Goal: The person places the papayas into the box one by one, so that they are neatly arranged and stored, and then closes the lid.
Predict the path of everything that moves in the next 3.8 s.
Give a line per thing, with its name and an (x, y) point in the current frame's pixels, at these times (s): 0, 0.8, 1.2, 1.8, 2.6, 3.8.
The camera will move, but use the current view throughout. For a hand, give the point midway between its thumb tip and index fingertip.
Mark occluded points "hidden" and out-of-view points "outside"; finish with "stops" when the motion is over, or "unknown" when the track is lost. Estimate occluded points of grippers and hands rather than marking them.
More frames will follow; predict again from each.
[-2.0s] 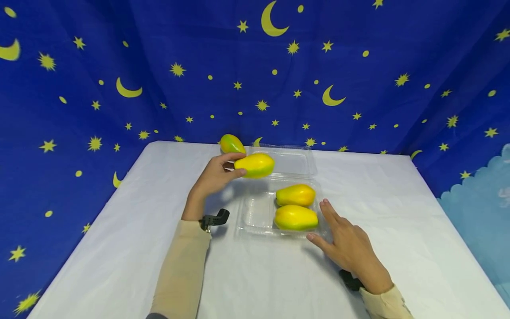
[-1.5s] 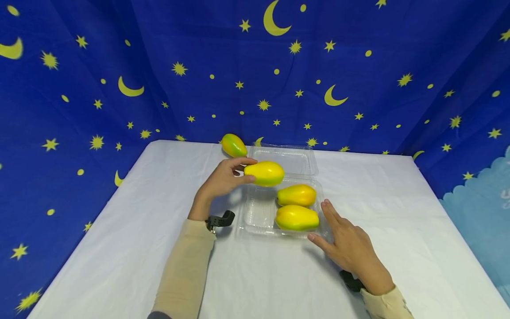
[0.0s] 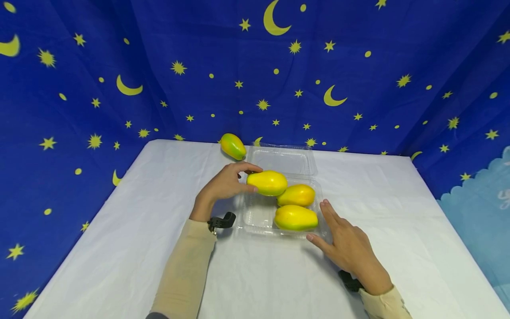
left hand: (259, 180) (259, 184) (258, 186) (255, 183) (250, 163) (235, 147)

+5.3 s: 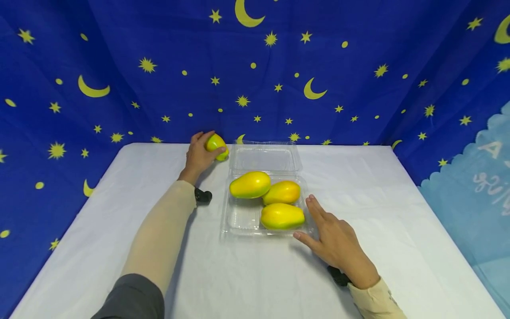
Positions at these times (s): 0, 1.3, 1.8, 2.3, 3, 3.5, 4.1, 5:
yellow papaya with green patch: (217, 147) (206, 150) (205, 149) (208, 155) (222, 176) (240, 187) (246, 198) (251, 208)
left hand: (217, 139) (206, 143) (206, 142) (208, 148) (224, 170) (242, 185) (253, 195) (255, 215)

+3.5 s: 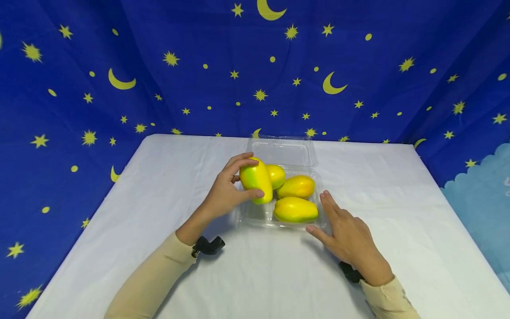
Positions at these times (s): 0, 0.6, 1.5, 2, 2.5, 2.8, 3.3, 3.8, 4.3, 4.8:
yellow papaya with green patch: (256, 180) (262, 190) (266, 201) stops
left hand: (258, 178) (268, 188) (269, 208) (267, 210) (266, 212) (266, 210) (262, 204) (258, 178) (254, 159) (248, 151)
right hand: (313, 212) (313, 212) (312, 211) (312, 212) (313, 212) (312, 212) (310, 206) (310, 188) (312, 166) (316, 160)

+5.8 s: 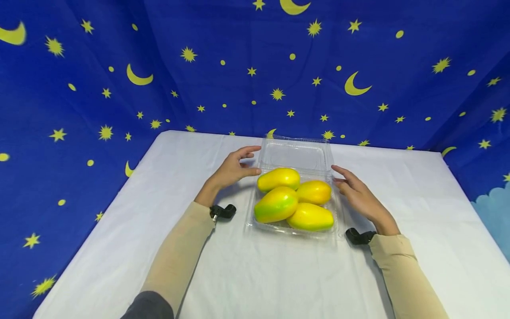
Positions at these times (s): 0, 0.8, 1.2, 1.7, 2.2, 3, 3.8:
left hand: (259, 159) (259, 160) (260, 158) (260, 152) (259, 148) (258, 144) (256, 141)
right hand: (333, 173) (332, 174) (332, 172) (334, 168) (339, 164) (348, 156) (355, 153)

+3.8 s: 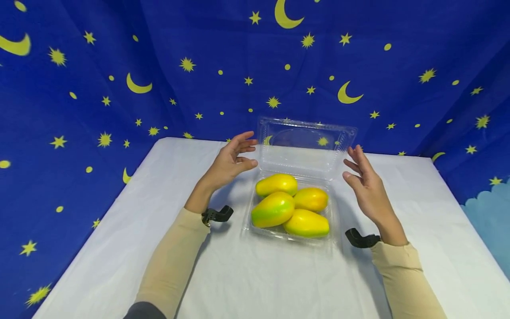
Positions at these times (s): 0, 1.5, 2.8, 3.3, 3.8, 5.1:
clear plastic box with hinged lid: (294, 185) (294, 193) (292, 204) stops
left hand: (253, 147) (250, 163) (244, 197) (243, 204) (244, 204) (247, 208)
right hand: (348, 158) (344, 180) (349, 205) (343, 214) (337, 218) (335, 223)

